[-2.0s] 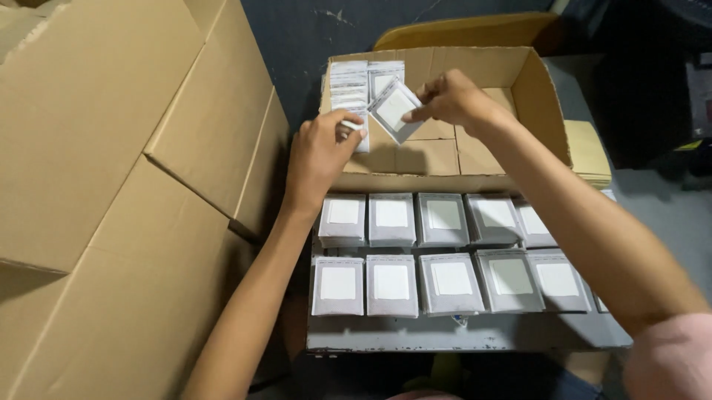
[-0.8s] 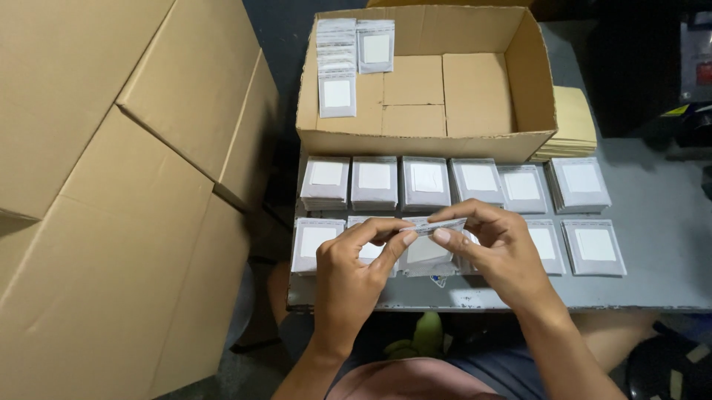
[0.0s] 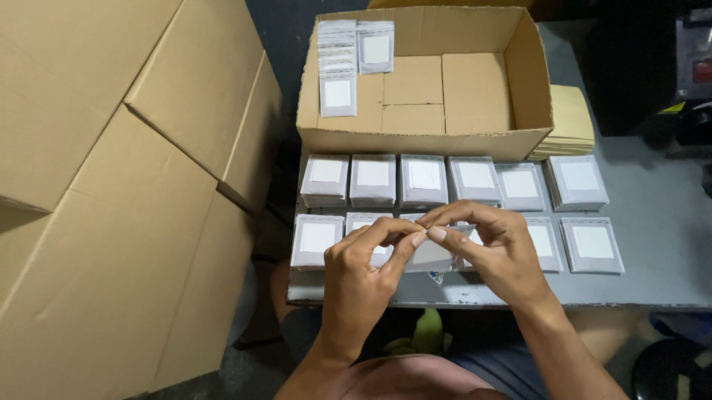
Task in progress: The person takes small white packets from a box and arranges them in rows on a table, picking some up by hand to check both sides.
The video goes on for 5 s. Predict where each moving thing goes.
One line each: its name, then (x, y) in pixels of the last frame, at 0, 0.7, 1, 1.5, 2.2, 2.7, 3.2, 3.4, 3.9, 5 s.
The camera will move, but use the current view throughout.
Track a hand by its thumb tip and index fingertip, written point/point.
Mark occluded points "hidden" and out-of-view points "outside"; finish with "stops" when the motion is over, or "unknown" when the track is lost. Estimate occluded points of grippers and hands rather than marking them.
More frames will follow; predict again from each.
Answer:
small white packet in clear sleeve: (429, 247) (433, 271) (428, 275) (419, 270) (427, 243) (428, 255) (425, 259) (436, 254) (606, 169) (584, 173)
left hand: (421, 235)/(418, 236) (415, 254)/(410, 252) (412, 260)/(410, 260) (406, 257)/(403, 259) (413, 277)/(397, 269) (410, 273)/(405, 280) (408, 277)/(410, 286) (422, 281)/(423, 282) (414, 289)/(417, 281) (420, 276)/(424, 271)
right hand: (432, 232)/(428, 234) (437, 260)/(433, 238) (436, 268)/(428, 255) (424, 263)/(427, 224) (432, 247)/(439, 218) (438, 259)/(439, 244) (442, 265)/(449, 257) (456, 254)/(460, 255) (622, 173)/(637, 165) (607, 169)/(618, 165)

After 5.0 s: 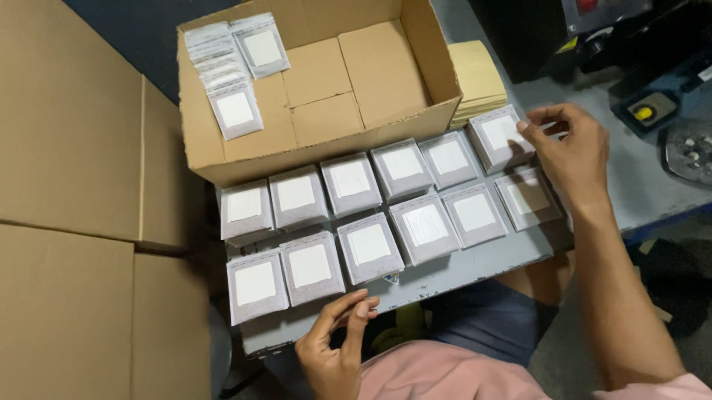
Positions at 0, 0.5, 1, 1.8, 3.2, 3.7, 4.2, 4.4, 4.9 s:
small white packet in clear sleeve: (263, 50) (263, 50) (263, 50) (262, 52) (337, 239) (336, 233) (319, 227) (316, 219) (363, 203)
left hand: (361, 303)/(366, 293) (270, 205)/(260, 185) (242, 117)/(239, 99) (231, 111)/(228, 95) (325, 256)/(322, 270) (312, 256)/(320, 261) (290, 229)/(300, 245) (283, 222)/(296, 245) (348, 240)/(328, 209)
right hand: (521, 126)/(531, 117) (405, 83)/(412, 69) (303, 84)/(299, 69) (280, 40)/(276, 31) (349, 201)/(346, 208) (331, 244)/(341, 187) (348, 232)/(345, 205) (360, 217)/(347, 206) (366, 216)/(375, 201)

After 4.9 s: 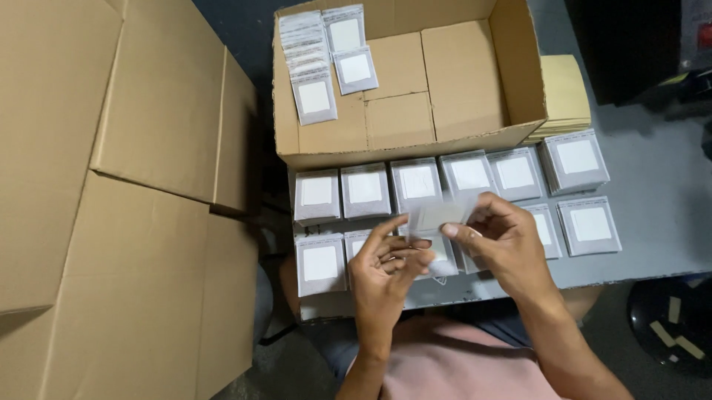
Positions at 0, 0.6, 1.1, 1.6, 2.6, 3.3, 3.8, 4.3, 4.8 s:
small white packet in clear sleeve: (441, 217) (434, 248) (430, 257) (439, 249) (468, 223) (592, 152) (587, 154) (584, 155) (582, 156)
left hand: (431, 254)/(408, 217) (425, 241)/(422, 233) (411, 234)/(415, 251) (401, 237)/(385, 213) (441, 251)/(430, 230) (475, 264)/(469, 246) stops
right hand: (445, 232)/(454, 218) (432, 236)/(438, 193) (439, 224)/(437, 195) (434, 250)/(435, 197) (475, 232)/(482, 220) (607, 155)/(617, 135) (602, 157)/(623, 133) (598, 160)/(617, 138) (593, 162)/(615, 145)

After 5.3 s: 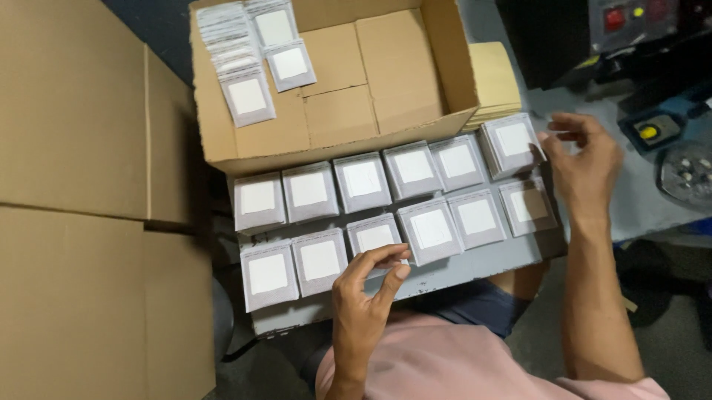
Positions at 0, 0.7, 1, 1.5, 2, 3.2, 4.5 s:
small white packet in clear sleeve: (290, 66) (290, 66) (290, 66) (290, 66) (284, 58) (353, 232) (349, 227)
left hand: (407, 266)/(406, 249) (316, 195)/(302, 160) (262, 122)/(260, 101) (255, 107)/(250, 97) (245, 104)/(240, 92) (335, 229)/(334, 218) (328, 233)/(325, 225)
right hand: (544, 135)/(554, 118) (499, 112)/(487, 106) (418, 93)/(407, 79) (296, 74)/(313, 55) (292, 78)/(297, 59) (360, 209)/(361, 214) (366, 206)/(365, 214)

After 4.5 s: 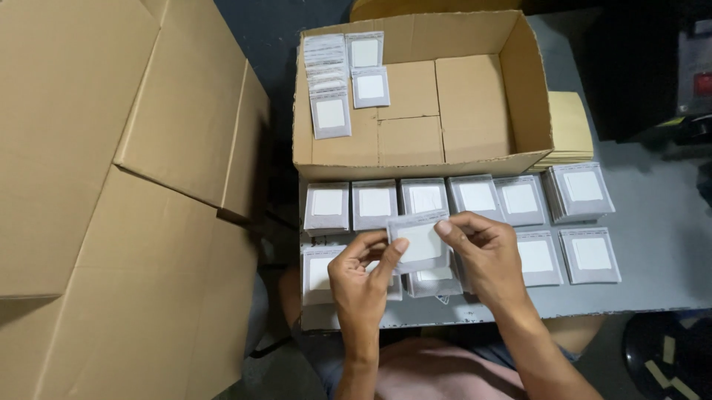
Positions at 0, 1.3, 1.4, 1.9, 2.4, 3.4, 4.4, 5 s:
small white packet in clear sleeve: (418, 241) (417, 235) (426, 237) (414, 244) (437, 246) (454, 242) (620, 185) (598, 185)
left hand: (404, 242)/(398, 236) (400, 241)/(388, 236) (412, 242)/(398, 235) (412, 247)/(409, 246) (435, 264)/(412, 225) (448, 261)/(420, 235) (411, 248)/(399, 239) (426, 254)/(410, 235)
right hand: (439, 225)/(435, 233) (443, 247)/(443, 212) (436, 247)/(438, 234) (447, 235)/(441, 249) (441, 245)/(459, 195) (469, 245)/(478, 208) (640, 194)/(666, 172) (611, 190)/(626, 175)

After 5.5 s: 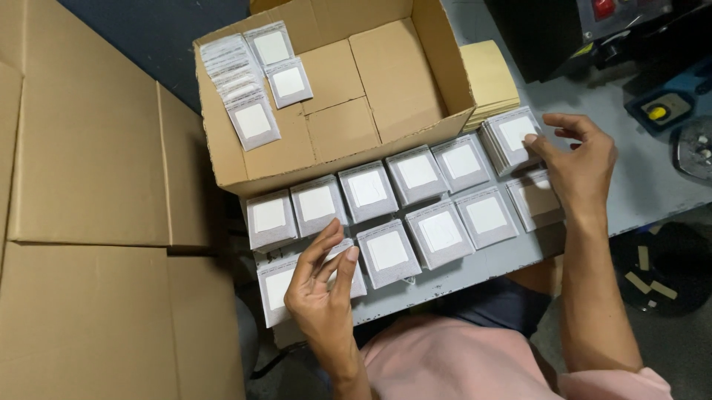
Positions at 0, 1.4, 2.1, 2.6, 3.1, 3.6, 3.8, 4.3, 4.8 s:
small white packet in clear sleeve: (289, 82) (289, 82) (285, 84) (278, 85) (345, 174) (370, 216) (375, 225) (374, 227) (356, 216)
left hand: (353, 250)/(342, 237) (255, 117)/(263, 91) (263, 101)/(261, 92) (254, 95)/(239, 77) (322, 174)/(316, 171) (344, 215)/(340, 212) (363, 230)/(342, 209) (369, 248)/(360, 245) (349, 250)/(346, 262)
right hand: (528, 138)/(543, 119) (321, 79)/(323, 83) (286, 95)/(305, 77) (295, 101)/(297, 82) (337, 184)/(336, 168) (373, 200)/(372, 194) (367, 200)/(367, 194) (360, 229)/(364, 197) (361, 213)/(363, 183)

